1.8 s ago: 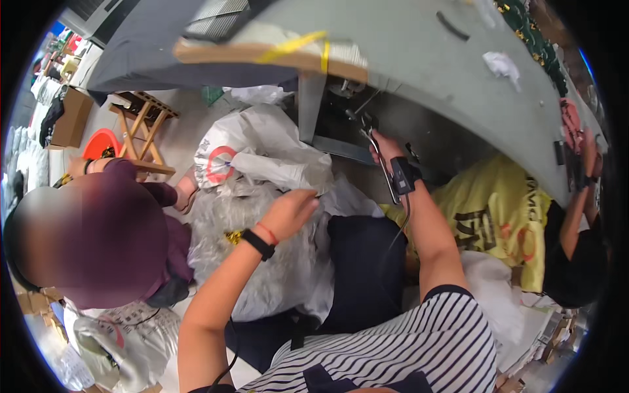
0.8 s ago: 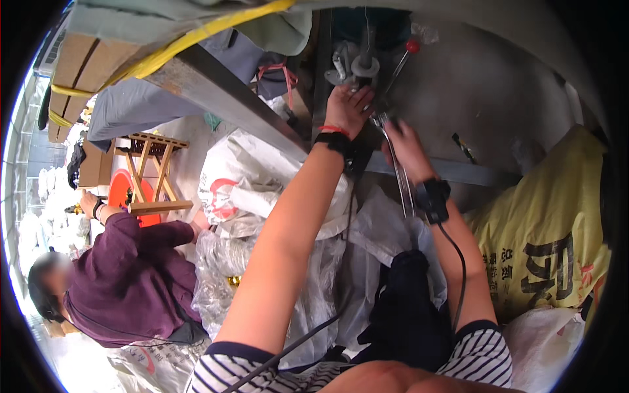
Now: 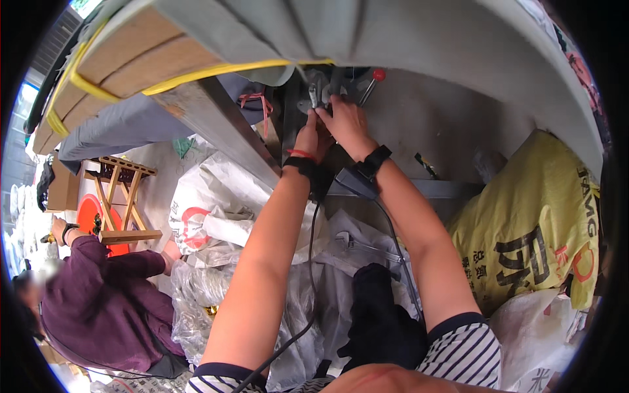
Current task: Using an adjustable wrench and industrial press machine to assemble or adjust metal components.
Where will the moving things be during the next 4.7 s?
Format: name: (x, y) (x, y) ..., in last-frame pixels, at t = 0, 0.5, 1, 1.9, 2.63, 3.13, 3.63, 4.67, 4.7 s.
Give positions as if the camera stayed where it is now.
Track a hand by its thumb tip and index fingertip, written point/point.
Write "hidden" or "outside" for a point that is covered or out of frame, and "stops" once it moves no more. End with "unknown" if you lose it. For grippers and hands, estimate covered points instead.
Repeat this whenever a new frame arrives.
right hand: (319, 110)/(332, 105) (324, 108)/(333, 101) (314, 117)/(323, 114) (316, 116)/(325, 109) (320, 114)/(325, 112) (319, 115)/(324, 111) (316, 114)/(322, 110) (319, 113)/(324, 115) (321, 112)/(325, 115)

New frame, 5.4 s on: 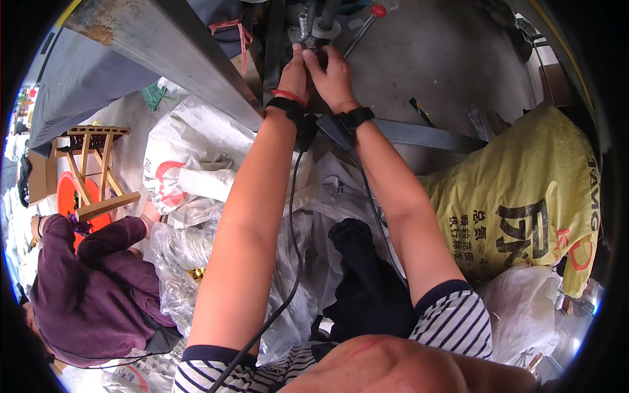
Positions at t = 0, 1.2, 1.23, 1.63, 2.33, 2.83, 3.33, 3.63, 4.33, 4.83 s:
left hand: (294, 49)/(315, 52) (291, 46)/(316, 52) (290, 46)/(316, 52) (295, 44)/(320, 52) (294, 45)/(317, 53) (300, 43)/(322, 52) (299, 46)/(321, 53) (298, 43)/(321, 51) (308, 65)/(305, 48) (305, 45)/(304, 40)
right hand: (310, 52)/(317, 55) (300, 58)/(329, 27) (297, 59)/(326, 28) (342, 41)/(373, 31) (309, 50)/(343, 24) (335, 45)/(365, 33) (315, 47)/(348, 28) (343, 43)/(368, 36) (308, 61)/(300, 56) (301, 51)/(299, 49)

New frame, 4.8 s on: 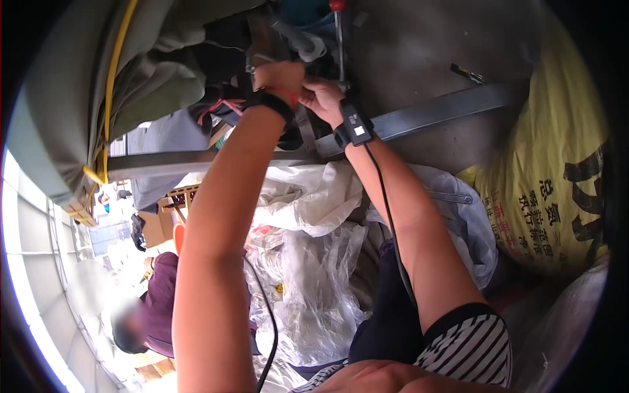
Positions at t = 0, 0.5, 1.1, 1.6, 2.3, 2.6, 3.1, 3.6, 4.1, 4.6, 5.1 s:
left hand: (293, 80)/(292, 75) (286, 85)/(285, 73) (282, 84)/(285, 77) (280, 86)/(288, 73) (285, 87)/(290, 69) (277, 88)/(286, 73) (284, 84)/(284, 71) (288, 81)/(281, 68) (288, 88)/(284, 77) (286, 88)/(279, 78) (291, 83)/(291, 66)
right hand: (304, 81)/(301, 81) (302, 88)/(299, 86) (303, 86)/(300, 85) (303, 86)/(301, 85) (302, 87)/(300, 86) (302, 87)/(299, 86) (301, 87)/(298, 86) (305, 84)/(301, 84) (302, 90)/(298, 89) (306, 84)/(295, 99) (303, 83)/(294, 93)

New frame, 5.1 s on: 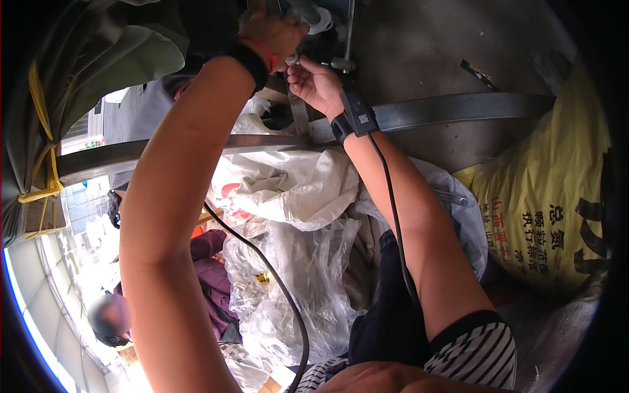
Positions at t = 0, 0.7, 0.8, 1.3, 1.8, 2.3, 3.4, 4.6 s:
left hand: (289, 54)/(292, 34) (283, 56)/(284, 41) (281, 59)/(282, 44) (278, 62)/(282, 39) (288, 59)/(296, 36) (286, 60)/(283, 42) (271, 60)/(283, 40) (277, 59)/(278, 42)

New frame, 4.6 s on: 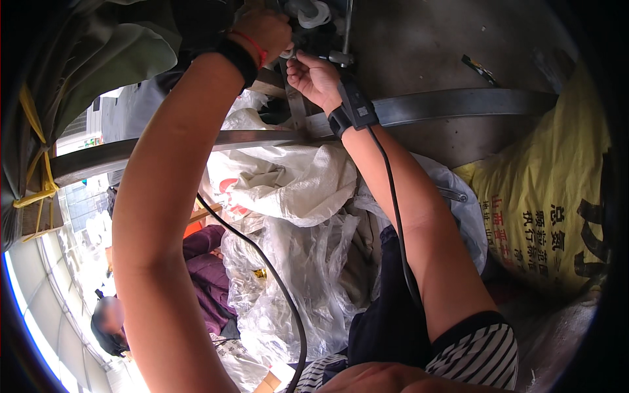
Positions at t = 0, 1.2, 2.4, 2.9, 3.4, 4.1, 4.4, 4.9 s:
small metal nut: hidden hidden hidden (387, 69) (364, 59) (323, 46) (316, 50) (320, 38)
left hand: (275, 53)/(276, 36) (277, 46)/(266, 42) (312, 219)/(300, 205) stops
right hand: (299, 51)/(294, 58) (299, 52)/(293, 58) (343, 70)/(342, 69) (384, 62)/(382, 62) outside (319, 57)/(320, 49) (307, 56)/(320, 57) (313, 45)/(322, 40)

